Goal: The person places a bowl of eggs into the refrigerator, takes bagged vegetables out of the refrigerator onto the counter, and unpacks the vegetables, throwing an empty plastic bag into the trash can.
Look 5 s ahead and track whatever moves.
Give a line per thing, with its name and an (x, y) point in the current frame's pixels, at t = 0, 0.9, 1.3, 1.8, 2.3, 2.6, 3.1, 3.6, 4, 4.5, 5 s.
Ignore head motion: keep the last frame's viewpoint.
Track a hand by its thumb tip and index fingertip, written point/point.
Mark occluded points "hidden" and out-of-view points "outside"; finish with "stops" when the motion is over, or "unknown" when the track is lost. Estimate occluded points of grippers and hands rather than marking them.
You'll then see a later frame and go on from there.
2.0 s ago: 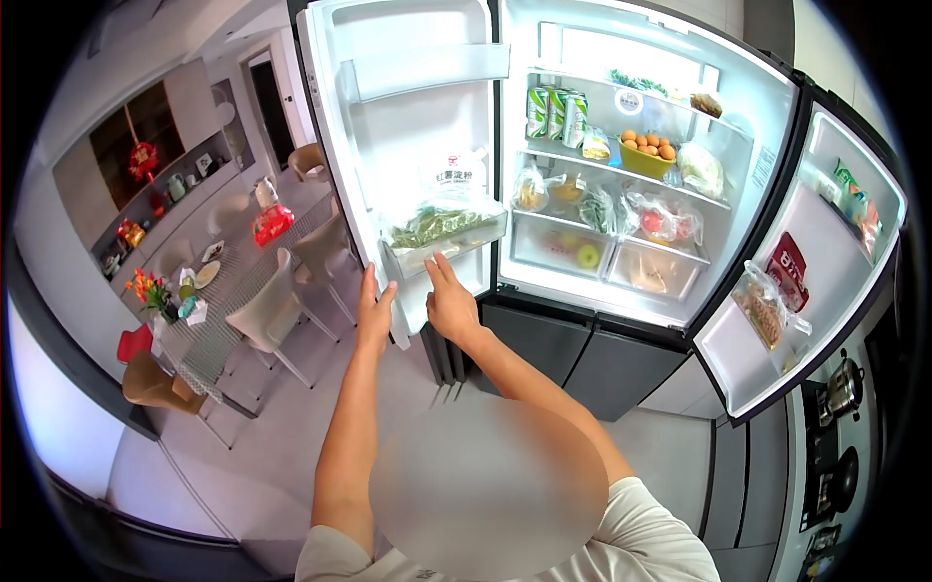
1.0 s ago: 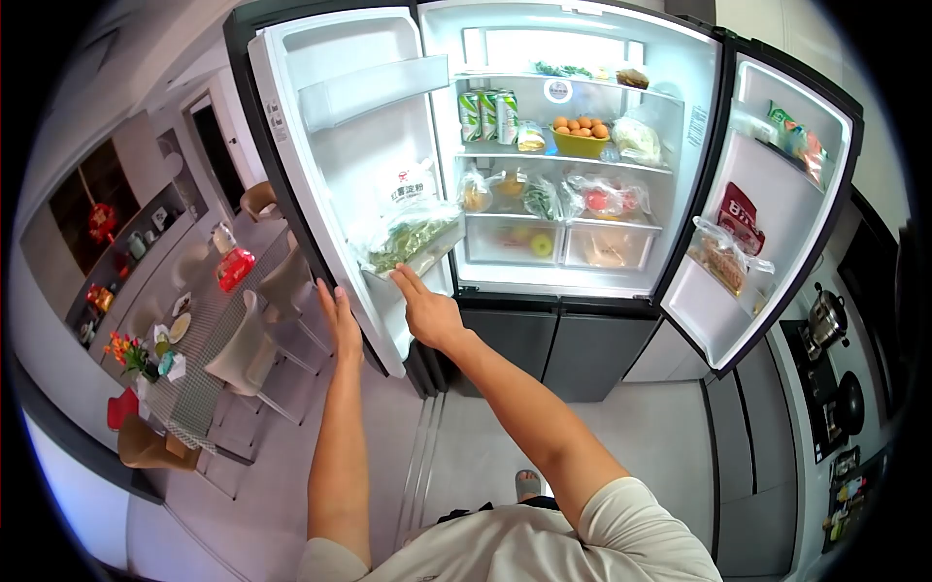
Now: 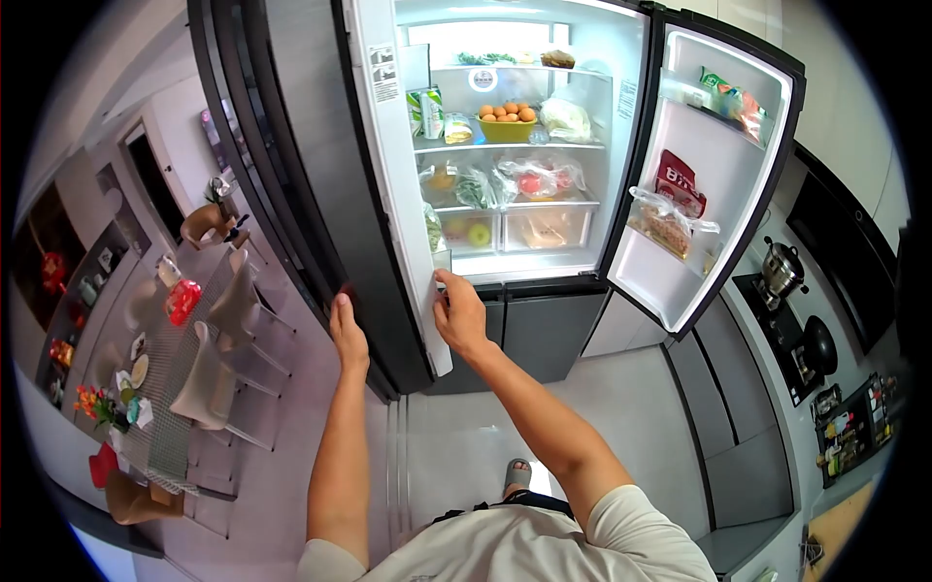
left refrigerator door: (338, 189) (423, 141) (426, 128) (428, 126) (430, 135) (406, 153) (336, 181) (319, 173) (309, 153) stops
left hand: (340, 297)/(349, 285) (446, 241)/(447, 227) (466, 218)/(460, 206) (471, 208)/(459, 197) (468, 232)/(456, 215) (451, 255)/(430, 239) (432, 307)/(391, 293) (468, 260)/(447, 242) (478, 215)/(462, 200) (480, 210)/(469, 195) (486, 214)/(475, 200)
right hand: (443, 297)/(438, 271) (501, 256)/(508, 234) (507, 248)/(519, 221) (510, 237)/(524, 209) (511, 260)/(512, 240) (500, 291)/(500, 268) (465, 325)/(453, 302) (506, 280)/(496, 263) (516, 231)/(508, 214) (505, 224)/(504, 206) (509, 217)/(511, 200)

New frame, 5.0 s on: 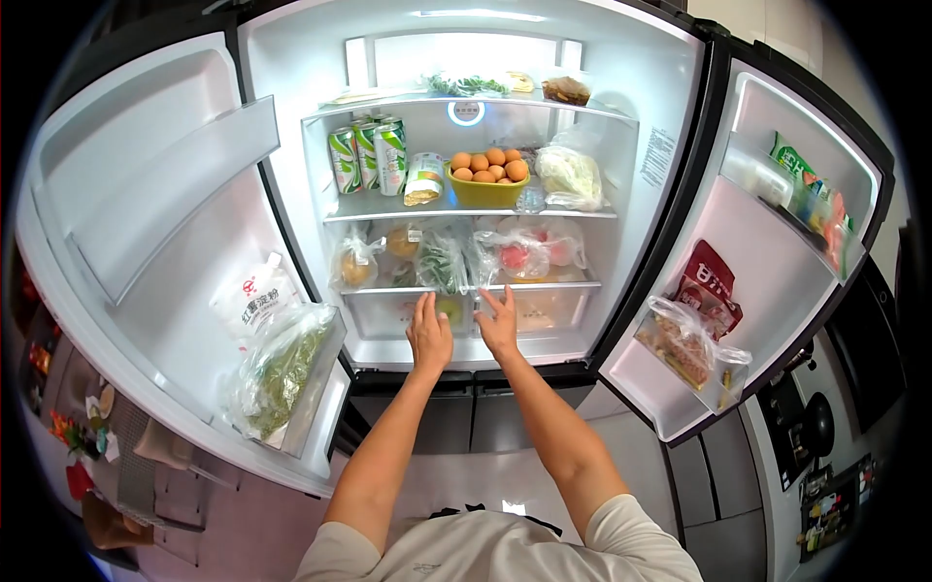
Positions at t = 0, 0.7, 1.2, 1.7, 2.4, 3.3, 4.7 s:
clear bag of long green vegetables: (463, 259) (492, 279) (495, 288) (468, 280) (470, 288) stops
knotted clear bag of leafy greens: (467, 84) (467, 84) (467, 84) (467, 84) (467, 84) (471, 82) (501, 139)
left hand: (443, 315)/(431, 293) (479, 291)/(466, 285) (470, 304)/(472, 302) (449, 287)/(438, 272) (458, 214)/(447, 188) (454, 115)/(450, 92) (497, 162)/(490, 148)
right hand: (476, 313)/(482, 289) (511, 296)/(509, 299) (530, 310)/(528, 311) (473, 300)/(477, 289) (520, 227)/(522, 213) (487, 104)/(498, 83) (527, 160)/(531, 150)

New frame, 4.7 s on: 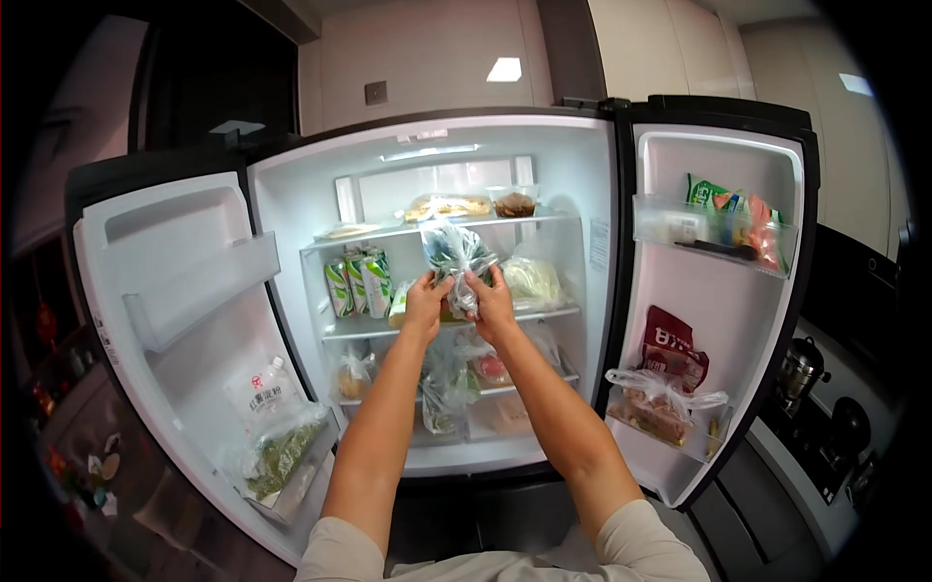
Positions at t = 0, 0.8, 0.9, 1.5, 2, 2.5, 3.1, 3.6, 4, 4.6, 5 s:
knotted clear bag of leafy greens: (457, 259) (551, 415) (575, 444) outside hidden hidden hidden hidden hidden hidden hidden
left hand: (450, 278)/(446, 268) (530, 440)/(526, 416) (553, 468)/(550, 443) outside unknown
right hand: (468, 273)/(475, 264) (586, 437)/(583, 439) (609, 469)/(606, 470) unknown

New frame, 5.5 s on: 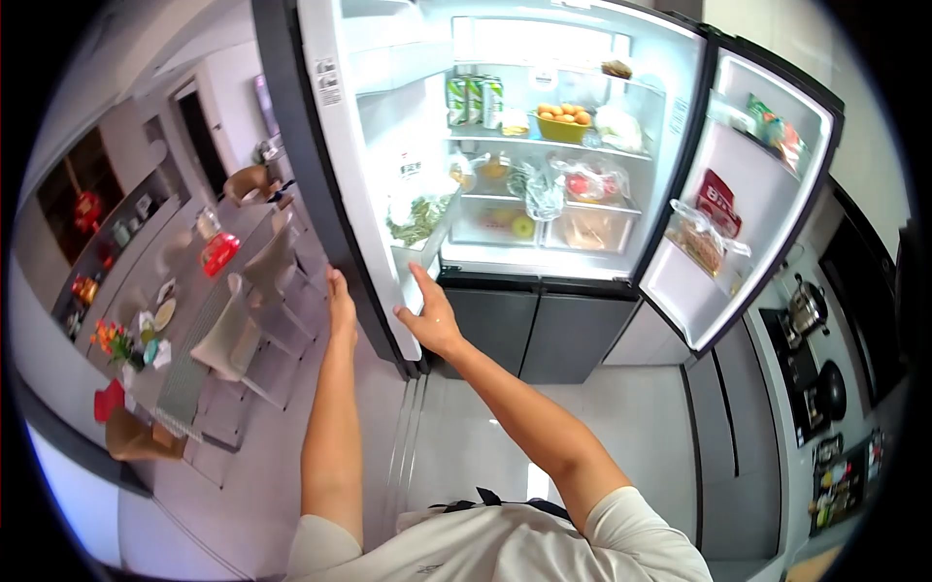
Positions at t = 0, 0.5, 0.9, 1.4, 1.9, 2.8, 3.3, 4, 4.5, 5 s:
left refrigerator door: (357, 167) (426, 159) (466, 141) (479, 125) (480, 125) (490, 116) stops
small plastic bag of tomatoes: (580, 185) (580, 185) (580, 185) (580, 185) (580, 185) (580, 185) (580, 185) (583, 187) (583, 198) (596, 222)
left hand: (334, 272)/(330, 268) (389, 263)/(409, 261) (468, 232)/(472, 226) (497, 194)/(495, 191) (502, 193)/(497, 190) (572, 228)/(572, 228) (590, 192)/(587, 194) (590, 196)/(580, 197) (586, 195)/(573, 196) (595, 215)/(592, 212)
right hand: (398, 309)/(414, 263) (464, 291)/(491, 255) (525, 259)/(538, 236) (549, 231)/(558, 213) (547, 227)/(556, 206) (606, 267)/(619, 251) (607, 215)/(612, 198) (602, 223)/(604, 212) (596, 217)/(600, 209) (608, 229)/(604, 220)

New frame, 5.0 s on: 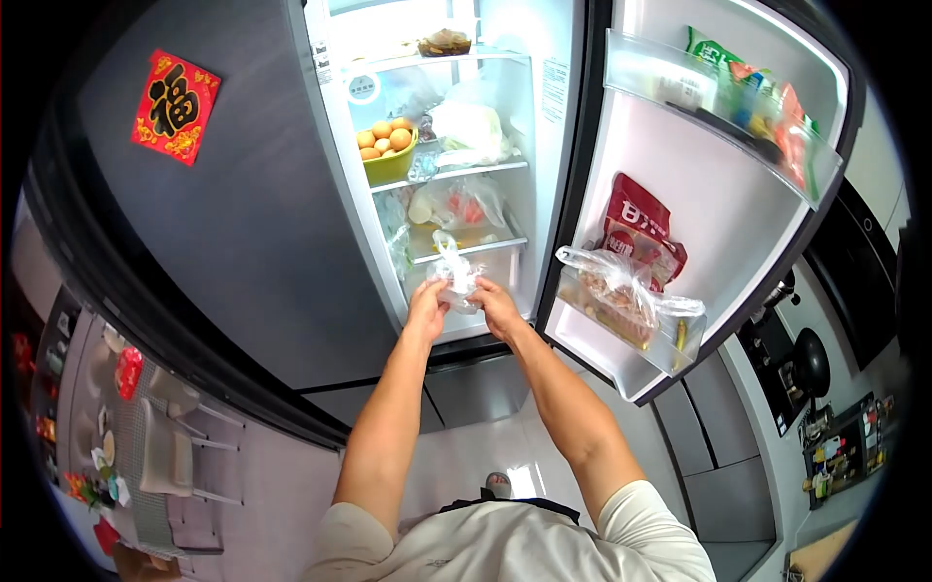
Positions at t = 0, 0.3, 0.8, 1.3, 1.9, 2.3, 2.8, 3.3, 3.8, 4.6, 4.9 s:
small plastic bag of tomatoes: (457, 278) (475, 323) (588, 467) outside outside hidden hidden hidden hidden hidden hidden
left hand: (445, 282)/(443, 273) (451, 329)/(458, 318) (564, 463)/(574, 449) (699, 576)/(703, 573) outside unknown
right hand: (468, 297)/(461, 283) (491, 347)/(484, 330) (604, 489)/(610, 489) outside unknown

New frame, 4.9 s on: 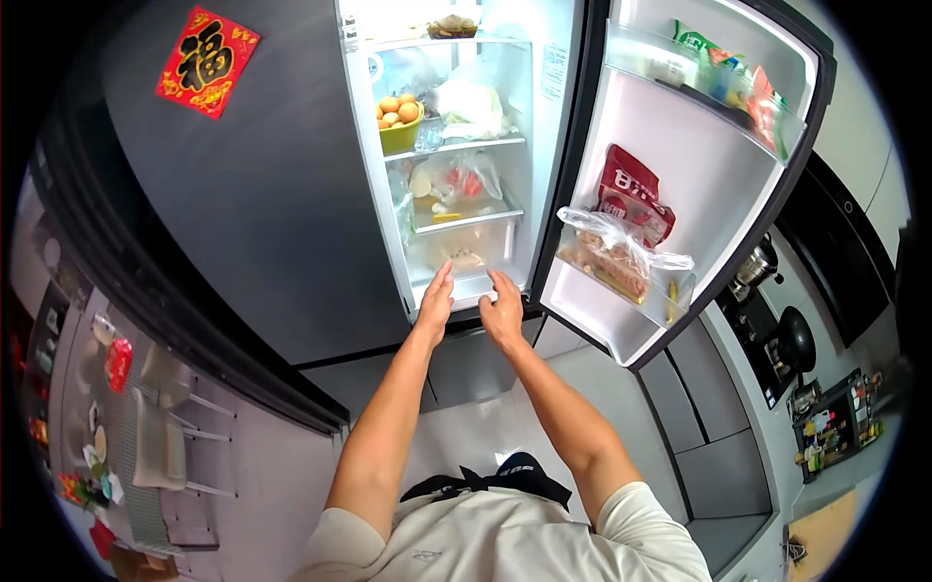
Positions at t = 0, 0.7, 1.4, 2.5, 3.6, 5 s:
larger plastic bag of tomatoes: (465, 180) (465, 180) (459, 190) (477, 257) (723, 565) outside
left hand: (449, 276)/(450, 263) (444, 225)/(441, 215) (452, 231)/(449, 225) (447, 250)/(463, 251) (722, 553)/(718, 556) outside/(778, 581)
right hand: (487, 297)/(492, 271) (480, 227)/(490, 202) (474, 272)/(475, 250) (523, 258)/(496, 251) outside/(724, 579) unknown

